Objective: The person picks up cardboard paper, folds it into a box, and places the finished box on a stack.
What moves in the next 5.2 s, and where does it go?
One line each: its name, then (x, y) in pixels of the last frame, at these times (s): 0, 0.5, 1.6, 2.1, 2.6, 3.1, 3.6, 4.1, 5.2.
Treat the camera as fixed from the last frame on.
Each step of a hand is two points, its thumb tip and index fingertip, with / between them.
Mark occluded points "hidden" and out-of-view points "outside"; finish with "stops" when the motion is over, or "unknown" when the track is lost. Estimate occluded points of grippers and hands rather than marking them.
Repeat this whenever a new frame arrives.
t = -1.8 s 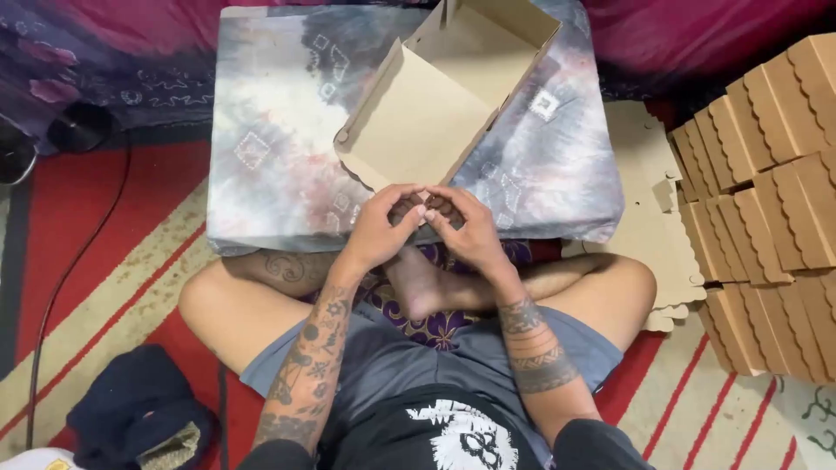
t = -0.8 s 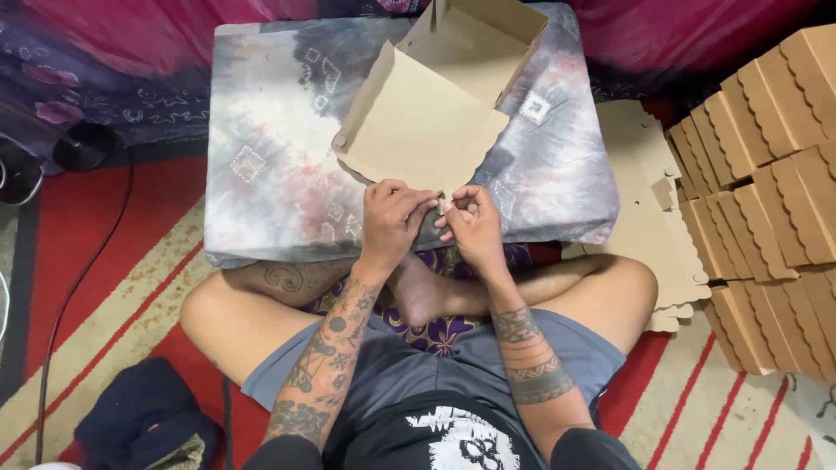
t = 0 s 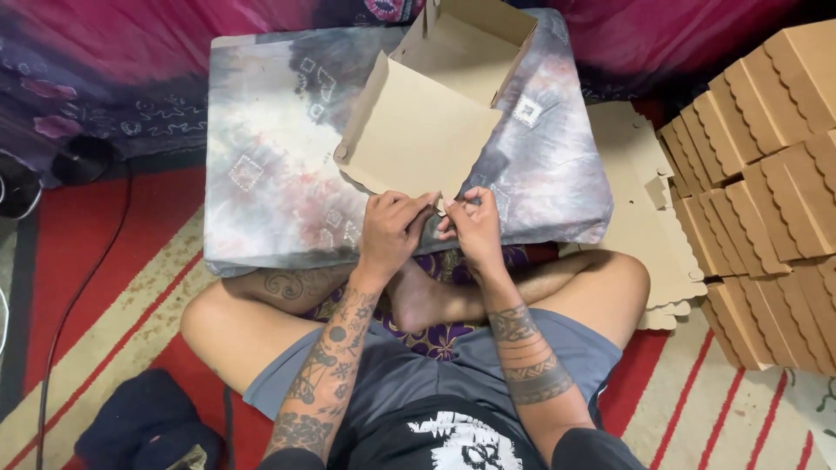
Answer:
brown cardboard box with scalloped lid: (436, 102) (437, 103) (436, 102) (435, 107) (432, 98) (440, 104) (437, 112) (446, 125) (461, 121)
left hand: (432, 210)/(435, 197) (433, 210)/(435, 196) (438, 213)/(430, 201) (439, 213)/(437, 198) (423, 206)/(429, 202) (409, 211)/(389, 195) (425, 233)/(418, 217) (366, 225)/(341, 197) (399, 219)/(401, 208)
right hand: (449, 201)/(464, 194) (442, 201)/(459, 187) (442, 202)/(450, 194) (447, 204)/(450, 194) (440, 201)/(426, 192) (456, 209)/(448, 212) (438, 223)/(441, 223) (462, 254)/(481, 231) (514, 224)/(513, 210)

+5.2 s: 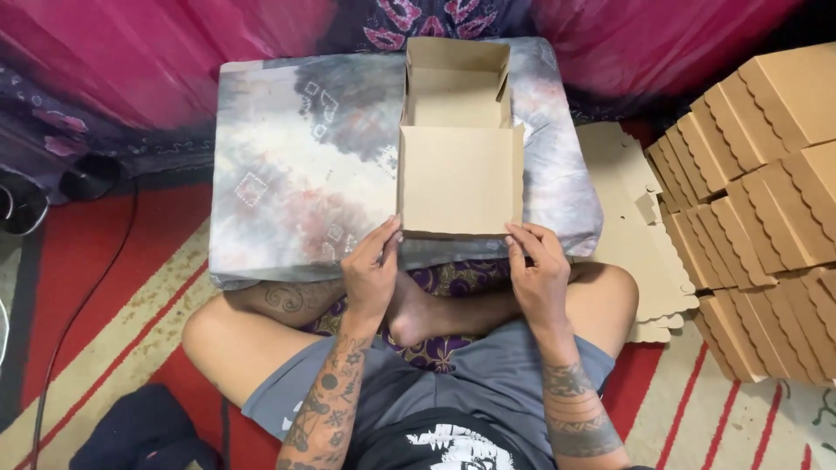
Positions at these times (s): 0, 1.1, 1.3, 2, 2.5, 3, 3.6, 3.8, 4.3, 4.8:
brown cardboard box with scalloped lid: (458, 141) (459, 143) (458, 145) (453, 145) (450, 169) (458, 189) (445, 218) (443, 205) (450, 185) (445, 189)
left hand: (399, 233)/(402, 222) (406, 242)/(405, 240) (427, 250)/(406, 235) (397, 235)/(395, 232) (386, 261)/(373, 214) (381, 267)/(391, 261) (389, 241)/(365, 198) (395, 234)/(377, 203) (408, 223)/(371, 193) (399, 168)/(381, 153)
right hand: (509, 238)/(508, 224) (500, 243)/(507, 233) (501, 239)/(510, 228) (515, 229)/(517, 221) (521, 255)/(533, 218) (516, 220)/(524, 170) (494, 224)/(500, 191) (497, 227)/(505, 192) (512, 197)/(521, 208) (494, 168)/(492, 158)

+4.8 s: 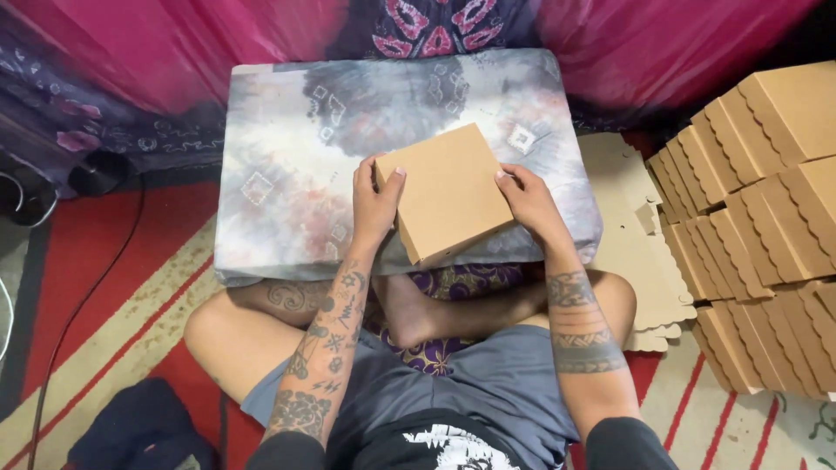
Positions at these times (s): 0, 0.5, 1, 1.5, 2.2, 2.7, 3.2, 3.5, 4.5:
brown cardboard box with scalloped lid: (444, 193) (426, 174) (442, 215) (444, 206) (429, 214) (456, 175) (453, 179) (450, 179) (823, 199)
left hand: (400, 171)/(383, 157) (420, 190)/(385, 160) (453, 185)/(419, 180) (410, 174)/(391, 169) (399, 208)/(385, 183) (433, 207)/(374, 140) (436, 206)/(398, 166) (397, 193)/(394, 169) (728, 188)/(679, 167)
right hand: (493, 174)/(491, 164) (451, 215)/(459, 186) (489, 214)/(529, 195) (477, 214)/(506, 195) (466, 212)/(490, 171) (488, 185)/(550, 126) (474, 190)/(500, 155) (473, 190)/(492, 159) (788, 265)/(754, 254)

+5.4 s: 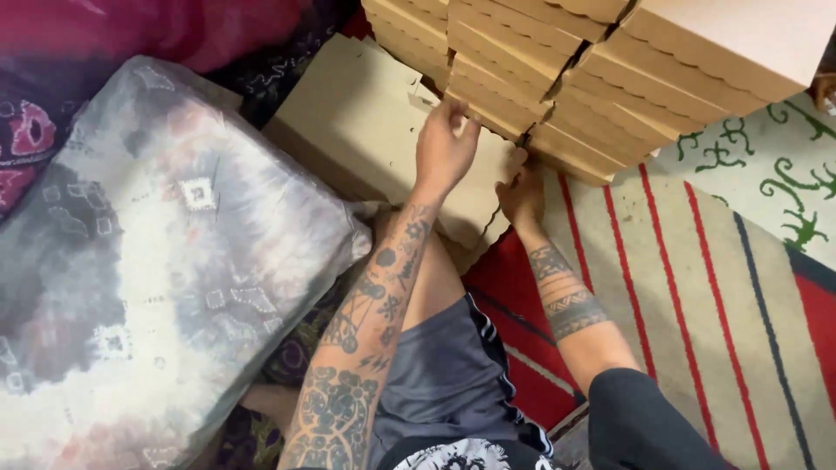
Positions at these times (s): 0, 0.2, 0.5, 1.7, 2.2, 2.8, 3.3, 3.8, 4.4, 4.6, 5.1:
flat die-cut cardboard sheet: (389, 144) (381, 142) (376, 144) (44, 218) (49, 300) (22, 332) (48, 419) (32, 389) (58, 369) (84, 351) (88, 343)
left hand: (479, 119)/(467, 107) (484, 206)/(476, 191) (474, 216)/(464, 191) (57, 458)/outside (20, 449)/(114, 371) (57, 435)/(148, 349) outside outside/(110, 454) (169, 464)/(136, 441) (122, 454)/(77, 455) (113, 454)/(27, 459)
right hand: (496, 185)/(511, 167) (486, 184)/(509, 173) (488, 177)/(498, 176) (277, 218)/(339, 187) (191, 259)/(184, 263) (170, 297)/(160, 296) (255, 301)/(287, 265) (208, 407)/(164, 399) (201, 425)/(163, 403) (198, 430)/(165, 400) outside/(118, 453)

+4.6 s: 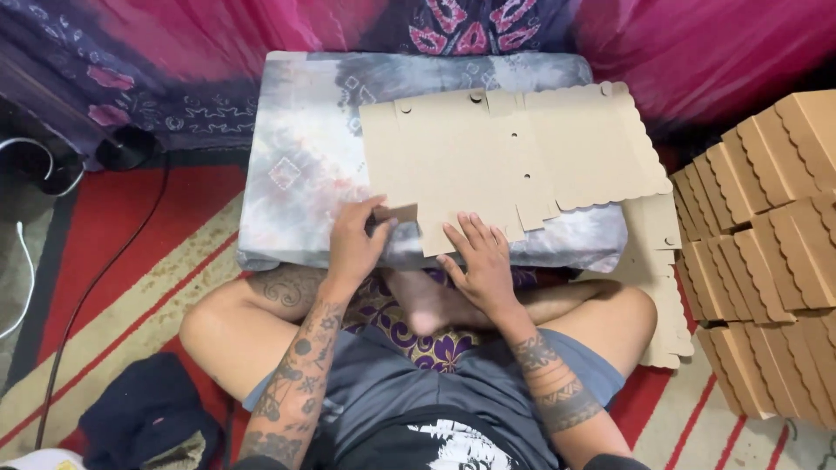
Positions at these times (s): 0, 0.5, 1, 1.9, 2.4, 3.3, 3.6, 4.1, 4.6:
flat die-cut cardboard sheet: (509, 164) (510, 163) (507, 160) (512, 152) (520, 153) (518, 159) (520, 157) (501, 171) (476, 179)
left hand: (395, 225)/(385, 200) (393, 220)/(358, 175) (421, 239)/(404, 222) (442, 252)/(423, 212) (451, 256)/(435, 215) (468, 258)/(453, 214) (470, 269)/(455, 216) (443, 266)/(428, 224) (481, 269)/(461, 228)
right hand: (437, 258)/(444, 225) (383, 251)/(395, 222) (438, 262)/(436, 222) (449, 199)/(450, 188) (447, 231)/(445, 219) (466, 227)/(464, 219) (464, 229)/(468, 213) (474, 243)/(474, 220) (497, 245)/(494, 235)

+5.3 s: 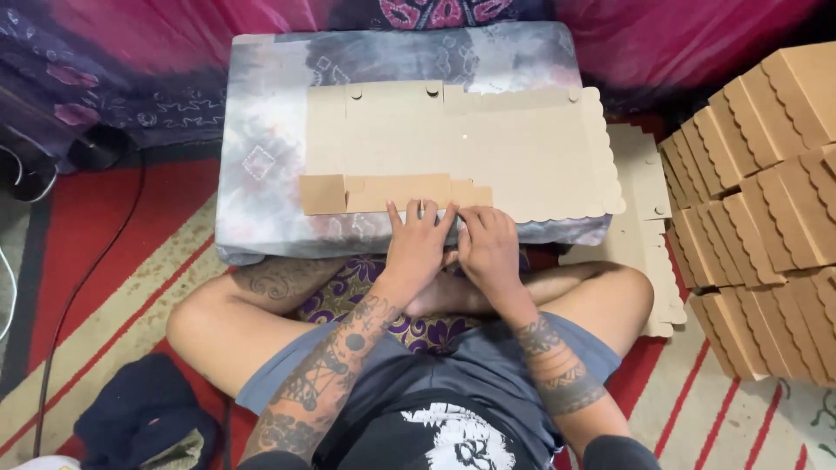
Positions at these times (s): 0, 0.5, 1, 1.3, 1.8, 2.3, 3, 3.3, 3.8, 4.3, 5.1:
flat die-cut cardboard sheet: (458, 151) (452, 146) (454, 140) (458, 140) (462, 139) (454, 144) (496, 119) (495, 119) (494, 118) (494, 122) (487, 123)
left hand: (456, 258)/(452, 208) (366, 234)/(348, 205) (445, 224)/(436, 196) (469, 235)/(452, 192) (480, 241)/(452, 183) (470, 251)/(453, 201) (425, 251)/(411, 207) (440, 240)/(425, 202) (453, 256)/(435, 200) (474, 224)/(459, 195) (426, 235)/(407, 217)
right hand: (463, 226)/(460, 212) (448, 220)/(459, 202) (440, 212)/(441, 198) (489, 214)/(485, 201) (497, 209)/(501, 196) (461, 213)/(464, 196) (420, 233)/(421, 206) (433, 223)/(430, 202) (456, 223)/(461, 198) (463, 211)/(466, 193) (453, 208)/(459, 192)

